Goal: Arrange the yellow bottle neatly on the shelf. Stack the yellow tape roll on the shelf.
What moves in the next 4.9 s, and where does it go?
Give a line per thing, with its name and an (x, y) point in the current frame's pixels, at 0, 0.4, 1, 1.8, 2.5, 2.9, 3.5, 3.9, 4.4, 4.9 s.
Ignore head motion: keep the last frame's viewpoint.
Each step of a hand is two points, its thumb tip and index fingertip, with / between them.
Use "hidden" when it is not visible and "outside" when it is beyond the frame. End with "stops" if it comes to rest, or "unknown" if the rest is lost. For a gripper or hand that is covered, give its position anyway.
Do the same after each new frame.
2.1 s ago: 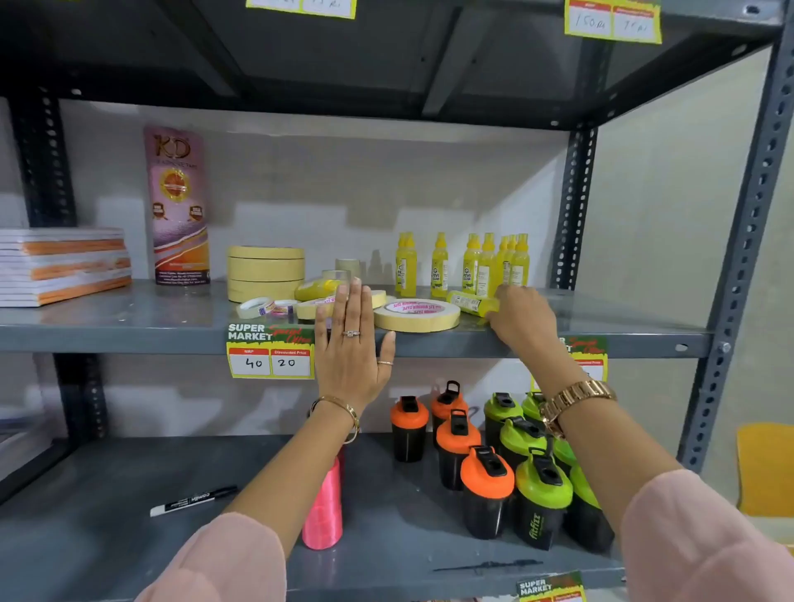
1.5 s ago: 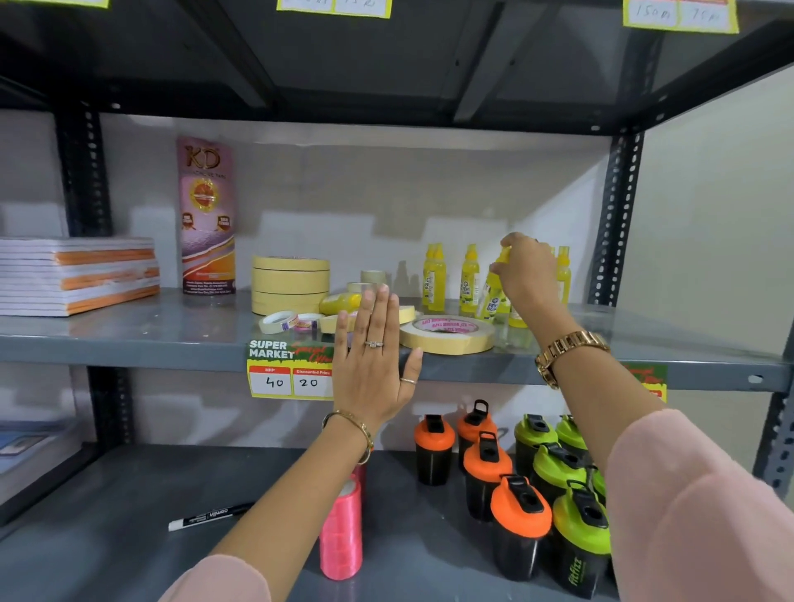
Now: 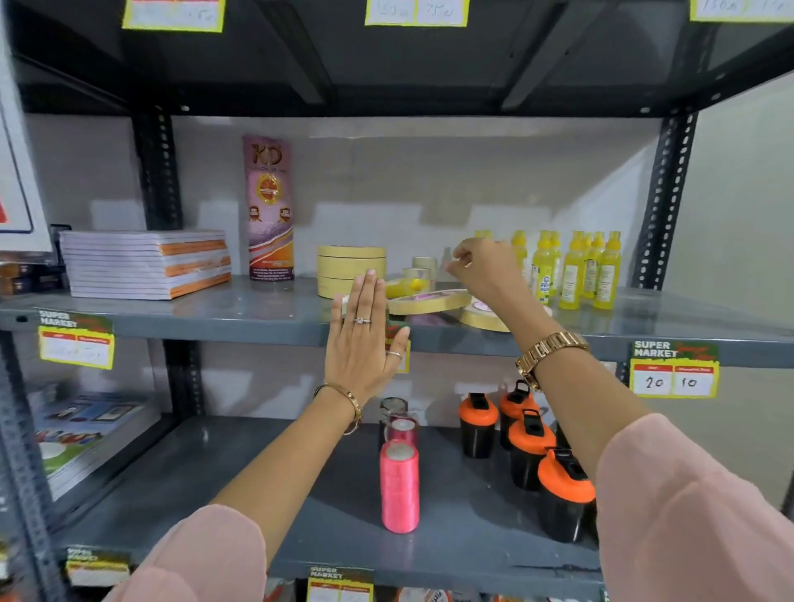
yellow glue bottle: (406, 287) (400, 286) (459, 250) (511, 268) (500, 271) stops
large yellow tape roll: (484, 317) (484, 317) (484, 317) (484, 317) (484, 317) (506, 320) (567, 237) (452, 231) (368, 231) (348, 241)
left hand: (402, 321)/(373, 280) (387, 324)/(366, 315) (411, 316)/(392, 321) (413, 316)/(391, 323) (417, 323)/(395, 331) (418, 325)/(396, 330) (418, 328)/(393, 336) (402, 324)/(386, 331) (338, 315)/(324, 327) (337, 316)/(325, 323)
right hand: (446, 261)/(454, 256) (413, 284)/(428, 279) (474, 222)/(479, 224) (517, 236)/(527, 234) (508, 269)/(515, 263) (473, 320)/(516, 328) (531, 279)/(524, 272) (475, 243)/(453, 222) (387, 236)/(376, 233) (368, 241)/(353, 238)

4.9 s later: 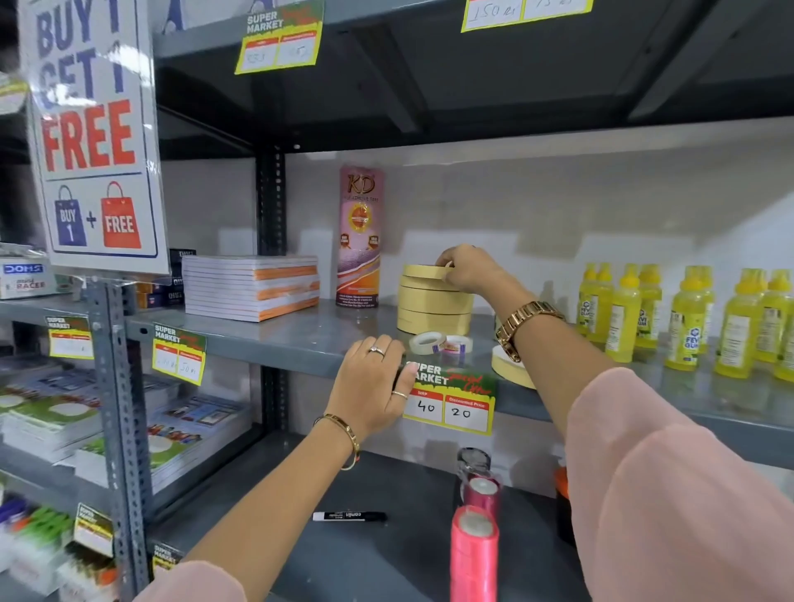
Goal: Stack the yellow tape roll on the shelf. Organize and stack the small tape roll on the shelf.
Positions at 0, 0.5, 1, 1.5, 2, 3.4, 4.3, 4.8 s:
large yellow tape roll: (511, 366) (511, 366) (511, 366) (583, 374) (449, 245) (440, 261) stops
small white tape roll: (426, 343) (426, 343) (426, 343) (426, 343) (426, 343) (423, 343) (568, 349) (568, 349)
right hand: (454, 273)/(438, 268) (458, 269)/(452, 259) (459, 338)/(495, 328) (513, 324)/(508, 309) (481, 259)/(457, 247) (426, 335)/(421, 318) (444, 342)/(459, 336) (446, 345)/(469, 346)

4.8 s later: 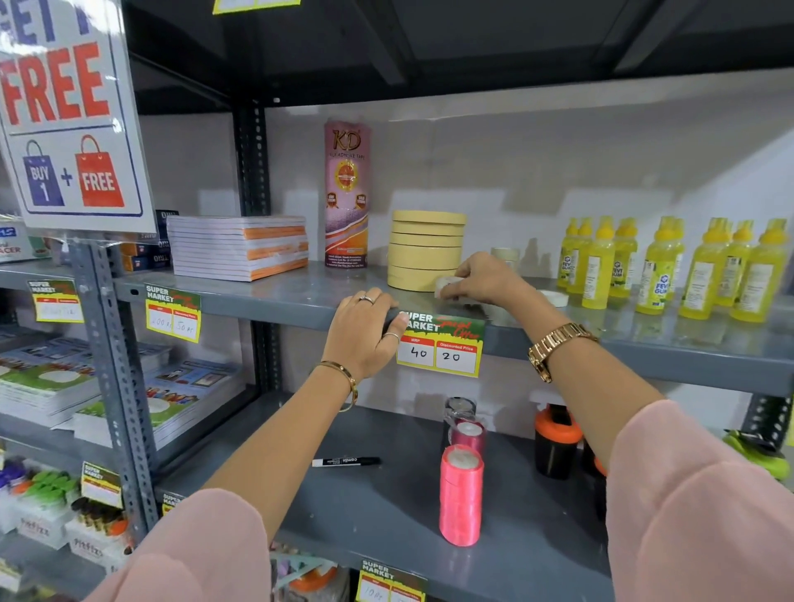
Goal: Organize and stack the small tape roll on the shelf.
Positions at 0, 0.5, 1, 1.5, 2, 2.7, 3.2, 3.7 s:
small white tape roll: (553, 298) (553, 298) (553, 298) (553, 298) (553, 298) (524, 263) (504, 239) (502, 242)
small clear tape roll with purple label: (449, 288) (507, 240) (505, 253) stops
left hand: (404, 309)/(393, 313) (428, 295)/(426, 324) (425, 298)/(423, 317) (423, 299)/(423, 318) (426, 299)/(424, 321) (428, 298)/(424, 326) (427, 299)/(423, 323) (429, 302)/(425, 318)
right hand: (437, 297)/(458, 299) (490, 245)/(508, 248) (489, 258)/(512, 254) (485, 252)/(508, 248) (510, 279)/(533, 267) (514, 290)/(536, 285) (491, 231)/(515, 227) (485, 235)/(505, 232)

